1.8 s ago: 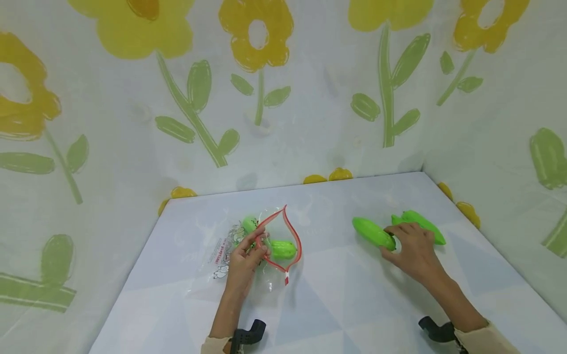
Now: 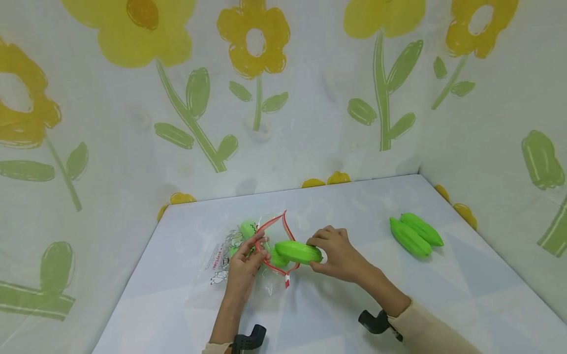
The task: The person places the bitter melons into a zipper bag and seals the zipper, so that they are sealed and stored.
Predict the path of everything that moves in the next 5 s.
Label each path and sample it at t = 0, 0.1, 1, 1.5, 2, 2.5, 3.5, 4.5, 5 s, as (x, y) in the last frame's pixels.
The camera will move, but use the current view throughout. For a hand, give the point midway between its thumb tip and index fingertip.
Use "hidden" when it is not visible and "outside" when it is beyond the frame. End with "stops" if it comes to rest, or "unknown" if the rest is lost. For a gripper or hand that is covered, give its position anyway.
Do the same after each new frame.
green bitter melon: (298, 252) (297, 252) (288, 242) (280, 238) stops
right hand: (307, 258) (306, 257) (293, 246) (284, 242) (276, 241) (300, 239) (359, 241) (403, 240) (417, 242)

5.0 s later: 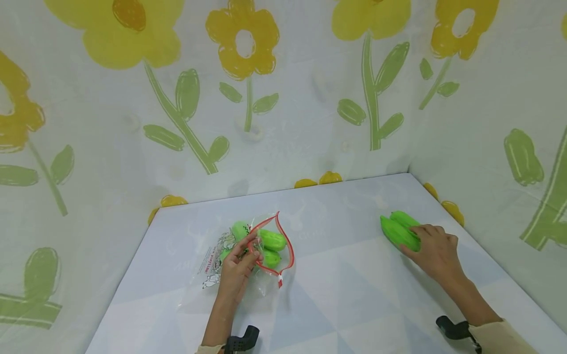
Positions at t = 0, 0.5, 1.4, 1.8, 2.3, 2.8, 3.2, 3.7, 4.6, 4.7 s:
green bitter melon: (400, 235) (400, 235) (376, 235) (349, 239) (315, 250) (290, 259) (281, 260) (275, 259) (266, 255) (266, 254)
right hand: (407, 240) (409, 243) (386, 244) (360, 247) (326, 256) (301, 262) (287, 263) (278, 262) (262, 258) (260, 257)

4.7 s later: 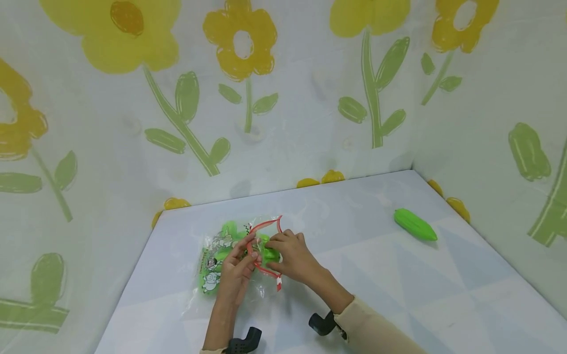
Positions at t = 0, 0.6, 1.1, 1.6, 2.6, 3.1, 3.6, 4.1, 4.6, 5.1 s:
green bitter melon: (415, 224) (415, 224) (415, 224) (415, 224) (415, 224) (413, 225) (391, 228) (359, 235) (323, 247) (293, 261)
right hand: (263, 259) (285, 251) (329, 240) (374, 229) (420, 226) (421, 231) (398, 235) (366, 240) (330, 253) (301, 263)

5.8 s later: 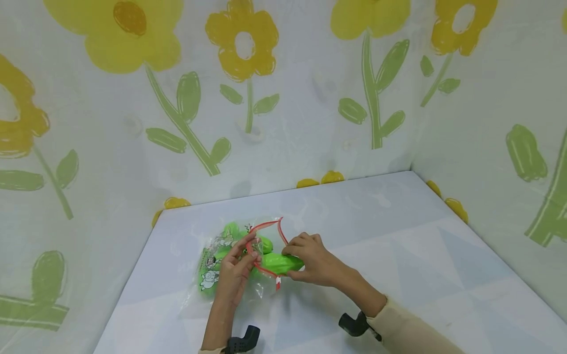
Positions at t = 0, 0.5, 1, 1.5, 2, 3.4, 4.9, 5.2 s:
clear zipper bag with red seal: (237, 263) (236, 263) (233, 261) (231, 261) (231, 260) (256, 248) (284, 228) (286, 228)
green bitter melon: (282, 263) (275, 264) (272, 265) (267, 267) (265, 265) (276, 264) (279, 247) (281, 248)
right hand: (283, 268) (277, 269) (275, 269) (266, 271) (265, 266) (306, 215) (335, 238) (336, 240)

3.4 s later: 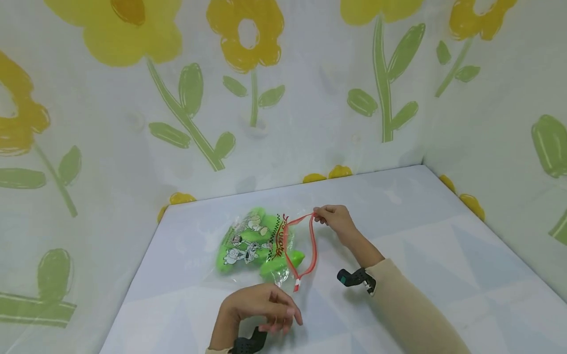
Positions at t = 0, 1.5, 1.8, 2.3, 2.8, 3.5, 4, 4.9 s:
clear zipper bag with red seal: (261, 246) (290, 225) (292, 226) (294, 221) stops
green bitter melon: (282, 263) (285, 245) (287, 247) (283, 237) (286, 238) hidden hidden hidden
right hand: (313, 213) (343, 236) (345, 239) (352, 238) (356, 237) (318, 237) (281, 258) (261, 260)

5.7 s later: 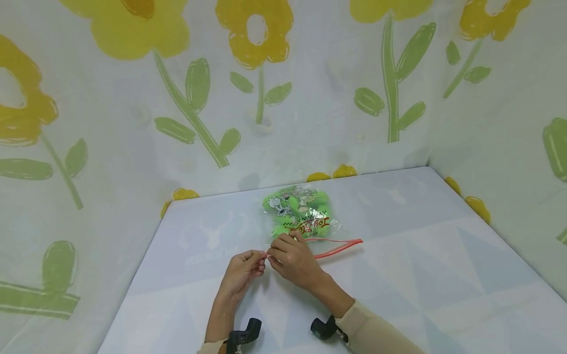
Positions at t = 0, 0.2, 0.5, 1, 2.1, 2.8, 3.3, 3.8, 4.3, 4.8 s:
right hand: (266, 256) (267, 256) (268, 256) (270, 255) (276, 255) (279, 255) (281, 254) (284, 254) (286, 253) (291, 253)

